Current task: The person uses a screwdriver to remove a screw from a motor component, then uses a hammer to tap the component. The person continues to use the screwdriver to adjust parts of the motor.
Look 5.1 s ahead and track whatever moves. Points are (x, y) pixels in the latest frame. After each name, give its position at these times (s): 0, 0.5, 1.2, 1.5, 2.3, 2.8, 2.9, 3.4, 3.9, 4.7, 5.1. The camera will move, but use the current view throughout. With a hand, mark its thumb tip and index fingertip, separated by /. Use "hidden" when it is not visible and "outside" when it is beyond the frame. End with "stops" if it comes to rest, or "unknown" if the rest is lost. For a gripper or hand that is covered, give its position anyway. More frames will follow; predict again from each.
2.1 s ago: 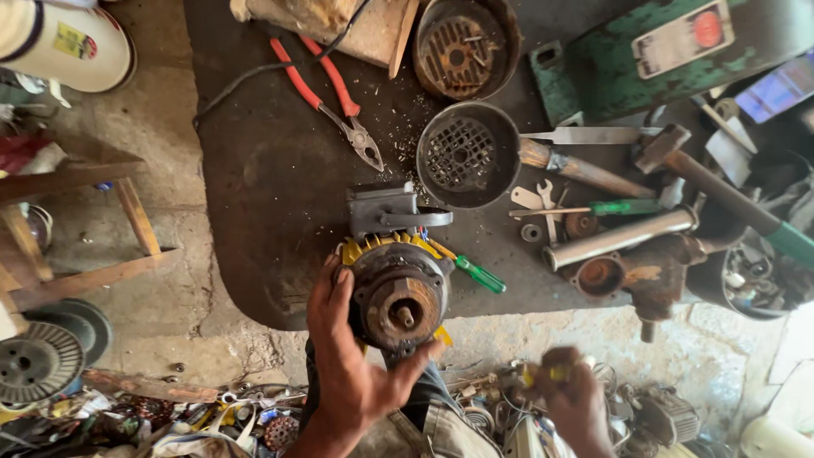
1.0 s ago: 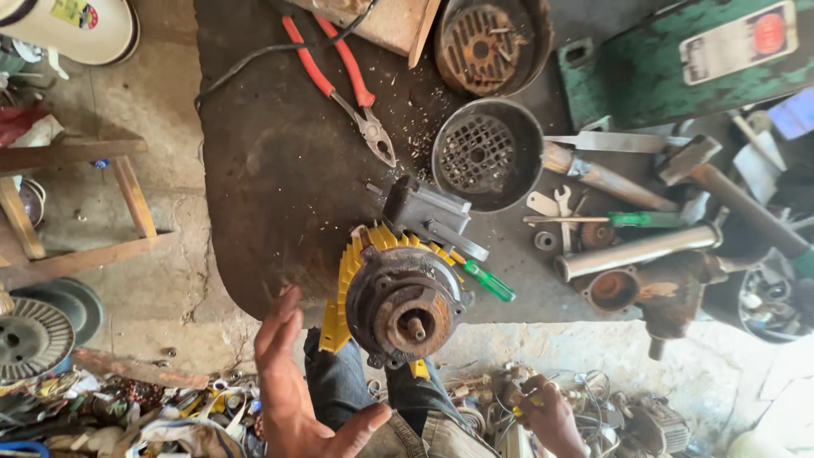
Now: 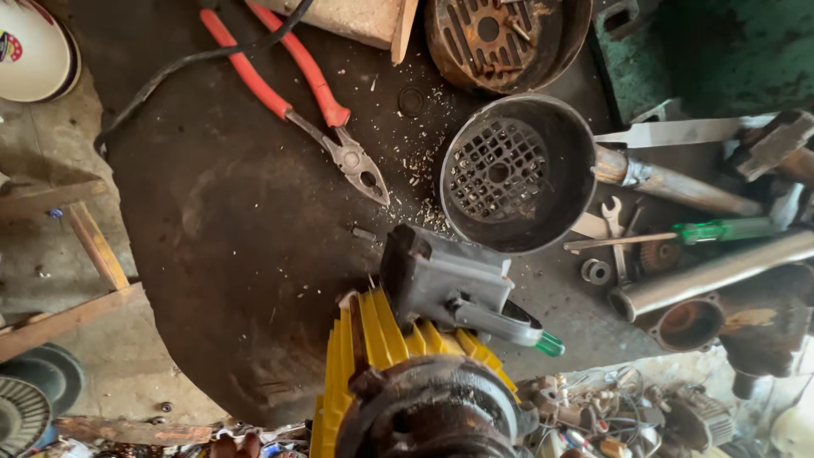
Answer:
yellow finned pump motor: (420, 375) (420, 375) (420, 375) (415, 360) (450, 375) stops
small yellow-handled screwdriver: (572, 449) (575, 456) (544, 270) stops
left hand: (291, 440)/(233, 395) (212, 415)/(175, 359) (325, 377)/(300, 355) (353, 351)/(333, 352) outside outside outside unknown
right hand: (539, 428)/(552, 416) (574, 440)/(580, 427) (592, 312)/(593, 277) (800, 305)/(807, 300) outside outside outside outside outside unknown

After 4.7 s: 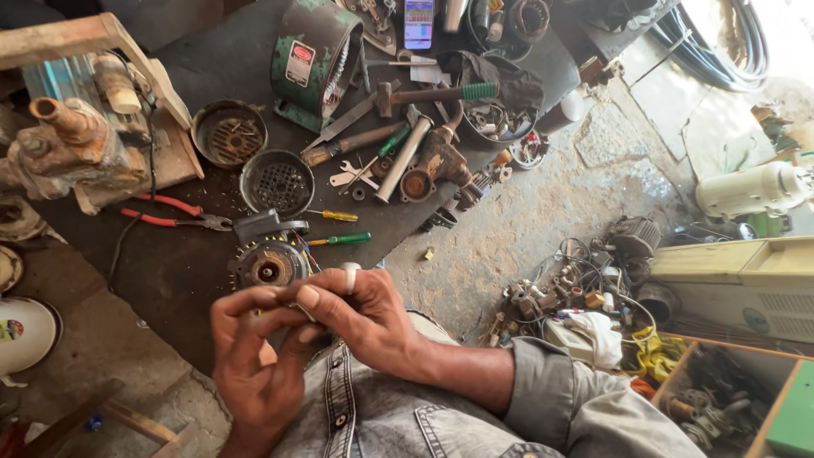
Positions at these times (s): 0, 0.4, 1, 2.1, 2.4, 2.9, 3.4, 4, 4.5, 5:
yellow finned pump motor: (270, 258) (270, 258) (270, 258) (270, 258) (270, 258) (270, 258) (270, 258) (277, 268) (278, 271) (284, 276)
large green-handled screwdriver: (384, 150) (384, 150) (384, 150) (384, 150) (384, 150) (376, 157) (367, 253) (306, 254) (308, 249) (311, 237)
small white seal ring: (298, 303) hidden hidden (305, 191) (212, 326) (189, 283) (217, 260) stops
left hand: (306, 323)/(296, 309) (328, 294)/(324, 284) (412, 181)/(406, 167) (314, 208)/(309, 199) (218, 324)/(207, 329) (204, 276)/(178, 261) (294, 306)/(228, 262) (310, 291)/(258, 254) (308, 298)/(263, 252) (304, 318)/(277, 258)
right hand: (310, 301)/(286, 289) (327, 272)/(299, 256) (417, 148)/(412, 140) (414, 185)/(412, 182) (408, 151)/(405, 142) (384, 154)/(385, 148) (405, 264)/(396, 238) (332, 275)/(323, 268) (342, 271)/(325, 267) (346, 263)/(334, 253)

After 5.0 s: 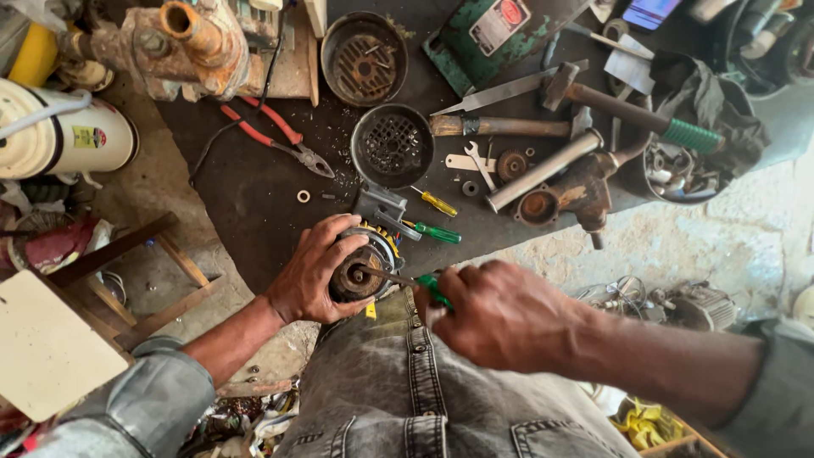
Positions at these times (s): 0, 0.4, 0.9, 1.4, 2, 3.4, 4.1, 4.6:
yellow finned pump motor: (365, 257) (366, 259) (377, 260) (369, 284) (367, 260) (374, 253) (382, 264) (369, 252)
large green-handled screwdriver: (427, 285) (421, 299) (423, 297) (433, 286) (446, 270) (418, 283) (417, 270) (404, 349)
left hand: (365, 301)/(366, 237) (364, 311)/(357, 221) (370, 299)/(374, 226) (352, 313)/(402, 266) (379, 298)/(350, 235) (406, 286)/(362, 238) (392, 301)/(377, 233) (403, 279)/(337, 241)
right hand: (442, 305)/(434, 283) (444, 312)/(418, 277) (455, 322)/(435, 281) (422, 251)/(443, 236) (509, 281)/(467, 265) (467, 288)/(454, 267) (471, 282)/(435, 267) (422, 372)/(425, 329)

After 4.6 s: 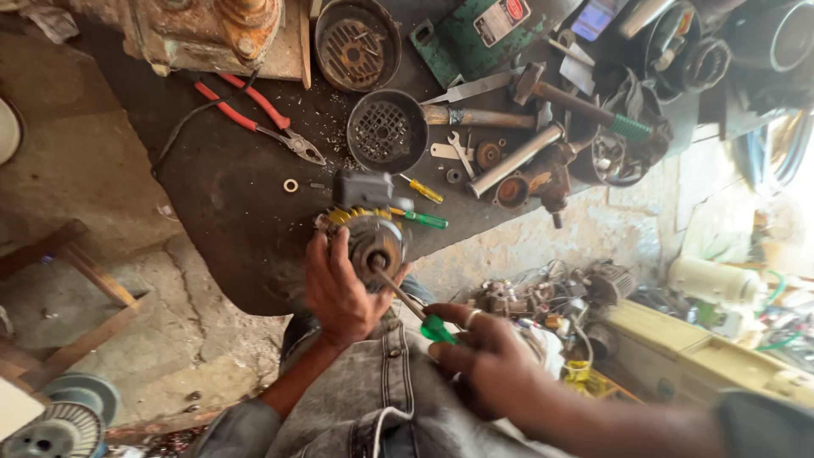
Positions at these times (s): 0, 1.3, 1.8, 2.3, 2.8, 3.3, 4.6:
large green-handled screwdriver: (432, 326) (406, 346) (437, 303) (395, 347) (392, 356) (439, 312) (439, 300)
left hand: (404, 265)/(340, 228) (387, 294)/(386, 228) (383, 298)/(386, 231) (396, 293)/(370, 224) (384, 295)/(379, 230) (382, 299)/(387, 228) (371, 303)/(395, 235)
right hand: (439, 350)/(431, 311) (398, 372)/(409, 330) (465, 338)/(432, 295) (396, 354)/(393, 333) (380, 382)/(389, 333) (479, 336)/(420, 296) (482, 317)/(429, 291)

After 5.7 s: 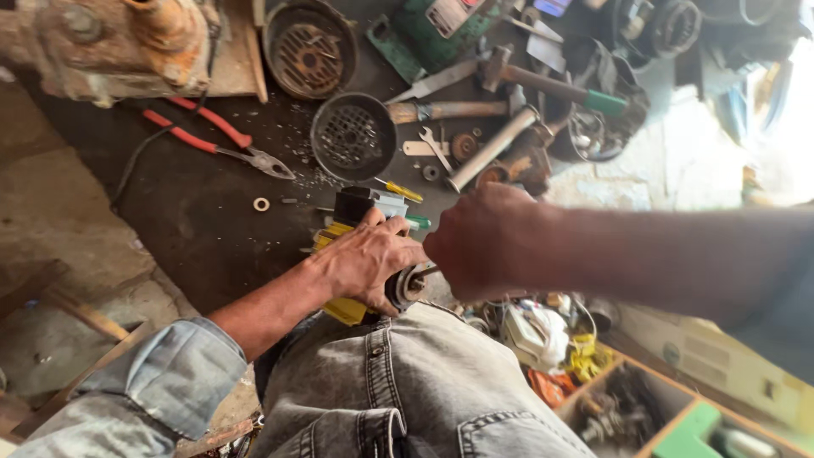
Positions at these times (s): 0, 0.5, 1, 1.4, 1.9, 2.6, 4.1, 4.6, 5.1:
yellow finned pump motor: (369, 261) (344, 262) (352, 265) (350, 268) (345, 266) (352, 258) hidden hidden (354, 279)
large green-handled screwdriver: (432, 268) (451, 286) (402, 270) (410, 268) (427, 331) (388, 344) (352, 377) (323, 406) (319, 397)
left hand: (391, 323)/(423, 258) (358, 316)/(381, 247) (356, 315)/(383, 252) (355, 320)/(382, 256) (347, 319)/(370, 254) (381, 298)/(377, 223) unknown
right hand: (462, 274)/(467, 261) (437, 281)/(430, 286) (446, 287)/(464, 272) (456, 272)/(452, 267) (427, 347)/(404, 314) (366, 358)/(367, 299) (343, 375)/(354, 359) (316, 398)/(323, 381) (316, 396)/(324, 378)

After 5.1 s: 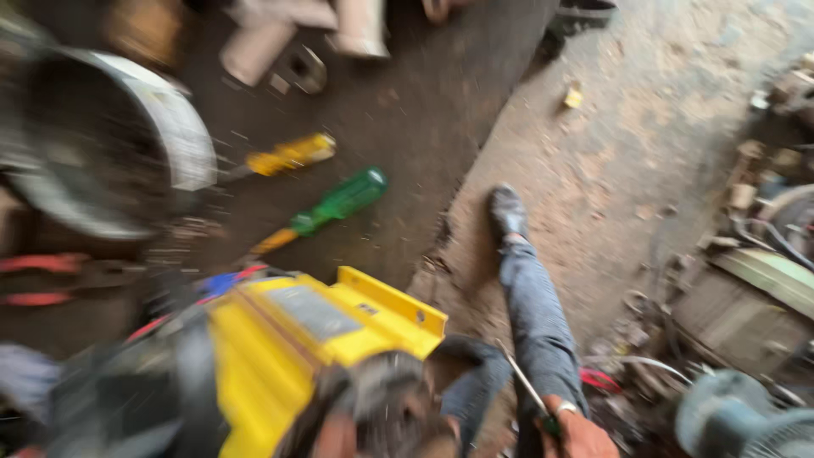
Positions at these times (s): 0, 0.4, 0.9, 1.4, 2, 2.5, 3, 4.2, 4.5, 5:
yellow finned pump motor: (305, 369) (247, 376) (234, 362) (245, 343) (272, 343) (268, 320) (286, 326) (281, 324) (276, 320) (261, 304)
large green-handled screwdriver: (544, 417) (528, 395) (528, 391) (549, 357) (603, 359) outside (633, 423) (611, 370) (584, 375) outside
left hand: (383, 442)/(332, 393) (375, 412)/(269, 348) (360, 389)/(225, 310) (357, 389)/(263, 330) (391, 383)/(273, 302) (367, 354)/(250, 263) (416, 361)/(330, 294) (406, 371)/(332, 301) (405, 365)/(315, 289) (378, 361)/(272, 255)
right hand: (541, 416)/(538, 389) (521, 397)/(525, 366) (516, 393)/(518, 369) (531, 372)/(535, 346) (588, 367)/(595, 339) outside/(723, 456) outside/(596, 383) (688, 432)/(562, 376) (643, 374)/(587, 373) outside

